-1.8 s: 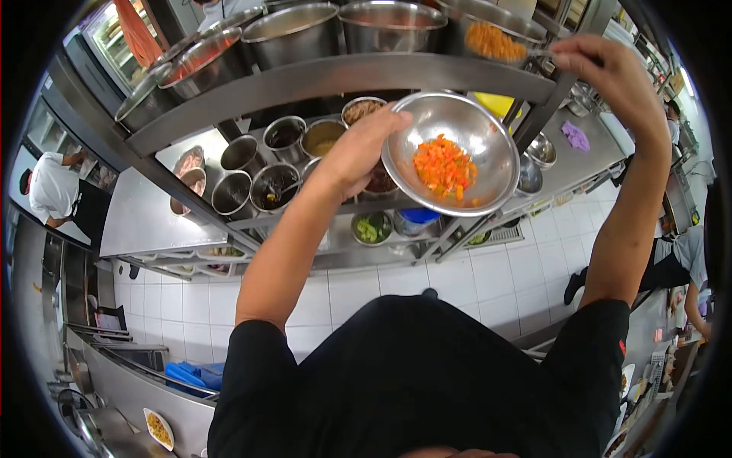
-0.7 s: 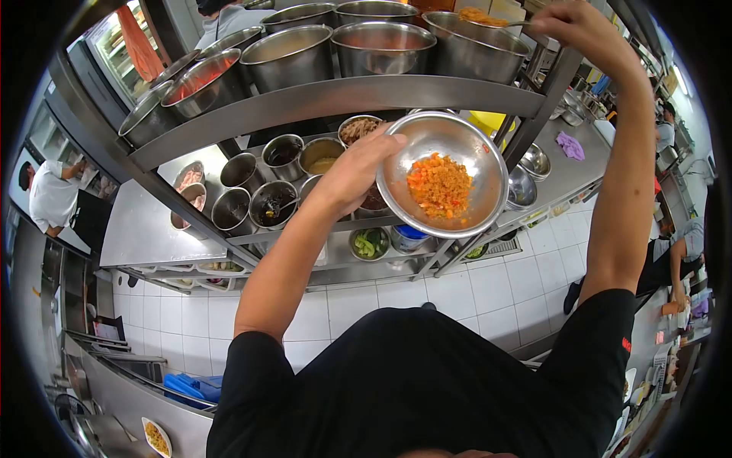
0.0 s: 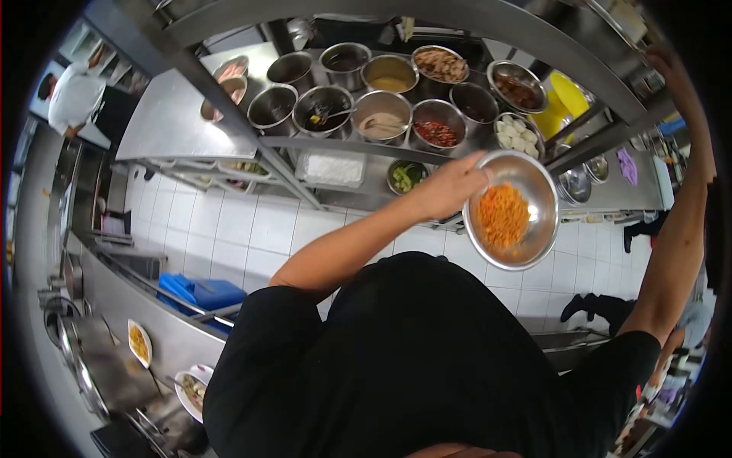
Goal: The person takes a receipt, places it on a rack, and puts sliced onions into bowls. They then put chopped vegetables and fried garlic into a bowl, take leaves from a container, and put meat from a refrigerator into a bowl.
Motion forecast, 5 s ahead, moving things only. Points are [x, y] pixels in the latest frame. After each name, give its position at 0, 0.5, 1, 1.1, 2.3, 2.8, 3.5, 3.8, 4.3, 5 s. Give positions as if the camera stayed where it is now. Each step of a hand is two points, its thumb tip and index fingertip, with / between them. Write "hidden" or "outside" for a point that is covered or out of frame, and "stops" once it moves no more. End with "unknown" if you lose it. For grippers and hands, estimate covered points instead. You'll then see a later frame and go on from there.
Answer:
steel bowl with chopped vegetables: [510, 210] [356, 199] [341, 196] [341, 193] [341, 177] [339, 177] [346, 175] [392, 186] [557, 264] [625, 186]
small metal seasoning spoon: [385, 126] [370, 122] [376, 110] [380, 121] [374, 114] [382, 124] [378, 114] [378, 114] hidden hidden
left hand: [489, 175]/[491, 160] [321, 194]/[324, 179] [305, 197]/[307, 182] [305, 193]/[308, 179] [305, 177]/[307, 164] [303, 176]/[307, 165] [311, 174]/[312, 161] [359, 179]/[362, 169] [446, 172]/[439, 173] [454, 172]/[443, 173]

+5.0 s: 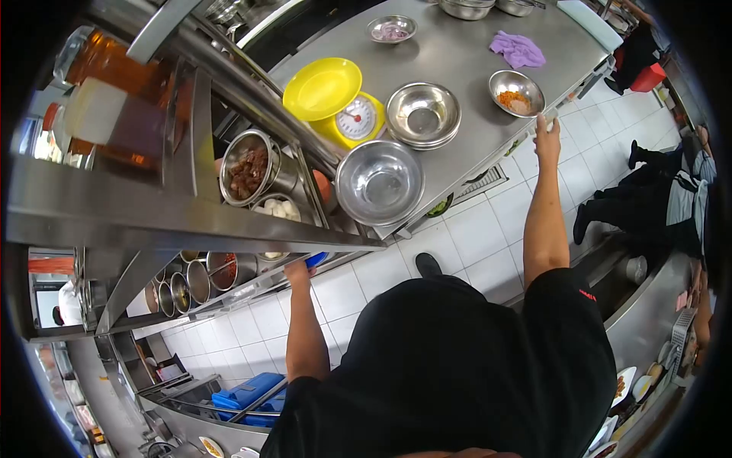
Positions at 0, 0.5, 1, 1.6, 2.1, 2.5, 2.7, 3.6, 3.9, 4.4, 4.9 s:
plastic mayonnaise jar: [311, 266] [329, 298] [415, 327] [526, 299] [510, 275] [525, 262] [527, 258] [509, 254] [532, 225] [522, 231] [470, 223]
blue plastic jar lid: [315, 259] [310, 305] [397, 329] [485, 249] [508, 226] [553, 206] [555, 202] [553, 172] [507, 120] [500, 105] [500, 105]
pinch of green leaves: hidden hidden hidden hidden hidden hidden hidden hidden hidden [510, 218] [491, 169]
left hand: [299, 249]/[298, 250] [300, 316]/[294, 314] [343, 328]/[342, 316] [442, 260]/[450, 245] [462, 245]/[451, 237] [480, 225]/[466, 214] [484, 220]/[470, 208] [464, 221]/[455, 211] [488, 223]/[472, 204] [479, 211]/[466, 195] [414, 211]/[411, 199]
right hand: [536, 118]/[551, 124] [476, 271]/[468, 239] [456, 325]/[426, 327] [516, 267]/[503, 241] [554, 207]/[534, 193] [578, 234]/[556, 211] [582, 230]/[562, 206] [586, 192]/[570, 176] [531, 141]/[516, 125] [540, 218]/[520, 211] [506, 160]/[494, 157]

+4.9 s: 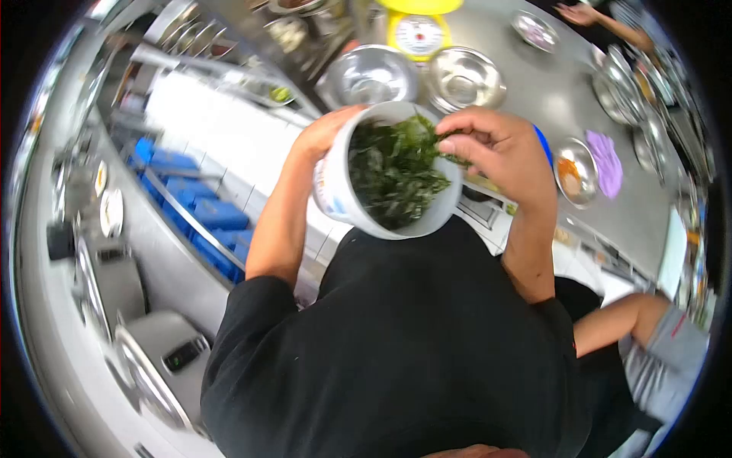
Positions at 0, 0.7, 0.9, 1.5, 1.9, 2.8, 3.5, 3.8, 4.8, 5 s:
plastic mayonnaise jar: [387, 171] [361, 157] [357, 157] [403, 147] [449, 142] [493, 139] [489, 154] [446, 178] [361, 246] [364, 271]
blue plastic jar lid: [543, 147] [543, 147] [543, 147] [543, 147] [543, 147] [543, 147] [543, 147] [530, 143] [381, 240] [409, 244]
pinch of green leaves: [440, 144] [574, 171] [574, 171] [574, 171] [574, 171] [574, 171] hidden hidden hidden hidden
pinch of green leaves: hidden hidden hidden [436, 127] [495, 127] [587, 182] hidden hidden hidden hidden
left hand: [363, 118]/[376, 113] [346, 107]/[361, 110] [343, 105]/[357, 109] [372, 89]/[390, 94] [418, 90]/[426, 86] [476, 63]/[478, 78] [482, 79]/[472, 91] [415, 107]/[426, 120] [345, 176]/[366, 173] [317, 203]/[347, 196]
right hand: [453, 142]/[447, 129] [603, 181]/[603, 176] [598, 173]/[598, 170] [455, 137]/[445, 123] [504, 124]/[504, 121] [598, 186]/[596, 178] [578, 165]/[577, 153] [537, 184]/[532, 160] [399, 287]/[390, 263] [428, 287]/[432, 263]

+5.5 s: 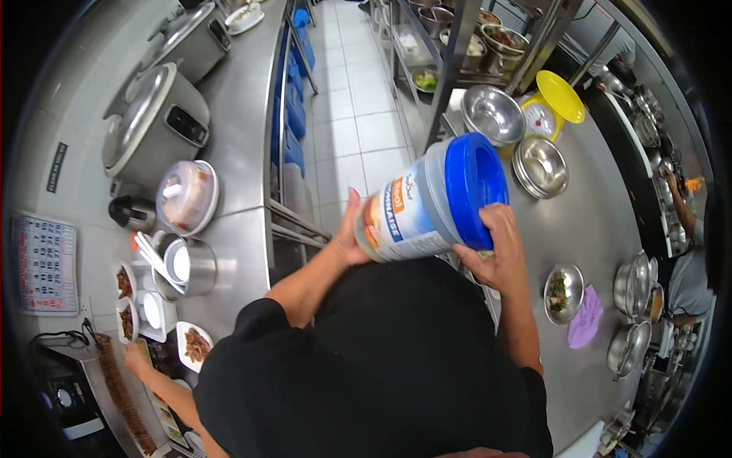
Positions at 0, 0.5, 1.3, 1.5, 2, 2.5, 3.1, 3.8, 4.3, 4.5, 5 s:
plastic mayonnaise jar: [409, 210] [450, 170] [349, 247] [344, 245] [351, 213] [369, 132] [340, 91] [361, 102] [431, 95] hidden hidden
blue plastic jar lid: [477, 190] [537, 147] [463, 141] [440, 141] [377, 143] [431, 77] [370, 52] [385, 68] [433, 69] [435, 79] [435, 79]
left hand: [354, 187]/[402, 194] [354, 151]/[381, 138] [243, 309]/[259, 276] [245, 316]/[257, 276] [259, 271]/[276, 237] [306, 153]/[275, 117] [290, 65]/[299, 71] [329, 88]/[347, 92] [365, 103]/[368, 111] [362, 111]/[364, 118] [407, 113]/[407, 117]
right hand: [457, 246]/[480, 206] [523, 195]/[536, 171] [460, 142]/[445, 108] [442, 137]/[424, 113] [405, 191]/[401, 151] [446, 86]/[429, 87] [365, 24]/[374, 33] [362, 68]/[375, 53] [429, 81]/[431, 78] [420, 82]/[425, 81] [514, 233]/[525, 244]

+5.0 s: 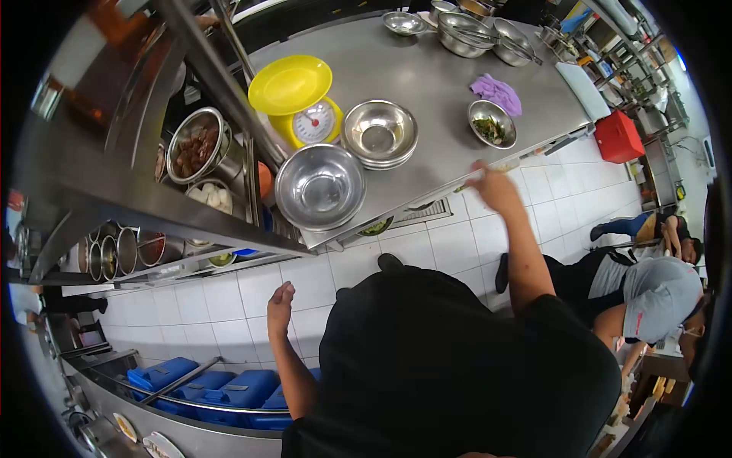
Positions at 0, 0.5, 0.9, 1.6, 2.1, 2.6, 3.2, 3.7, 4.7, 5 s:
steel bowl with chopped vegetables: [492, 125] [466, 98] [453, 63] [453, 63] [453, 63] hidden hidden hidden hidden hidden
large empty steel bowl: [320, 187] [320, 187] [320, 187] [370, 192] [400, 131] [400, 144] hidden hidden hidden hidden
left hand: [292, 288]/[290, 285] [363, 298]/[359, 291] [364, 296]/[356, 294] [240, 358]/[235, 348] [182, 379]/[178, 369] [183, 342]/[183, 331] [113, 337]/[114, 330] [99, 385]/[99, 394] [90, 376]/[91, 390] [84, 372]/[85, 384]
right hand: [465, 187]/[472, 175] [480, 123]/[482, 116] [362, 139]/[352, 117] [383, 152]/[378, 131] [430, 130]/[431, 111] [412, 140]/[414, 118] [85, 257]/[80, 224] [66, 339]/[58, 326] [71, 303]/[67, 294] [73, 296]/[68, 290]

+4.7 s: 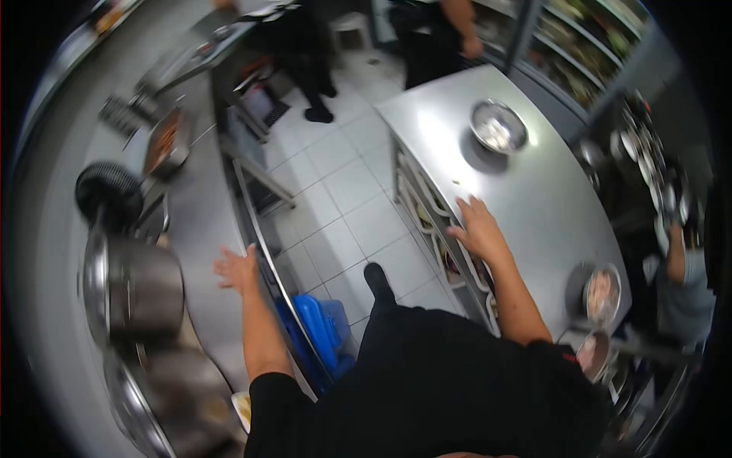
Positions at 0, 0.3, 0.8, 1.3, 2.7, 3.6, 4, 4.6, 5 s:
left hand: [252, 247]/[220, 250] [240, 203]/[210, 206] [228, 177]/[204, 177] [226, 173]/[203, 171] [232, 174]/[231, 166] [259, 127]/[250, 124] [286, 72]/[280, 71] [302, 76]/[300, 76] [307, 65]/[307, 72]
right hand: [454, 230]/[461, 200] [445, 202]/[451, 180] [441, 200]/[447, 175] [441, 200]/[448, 173] [330, 96]/[331, 93] [328, 21]/[332, 16] outside outside outside

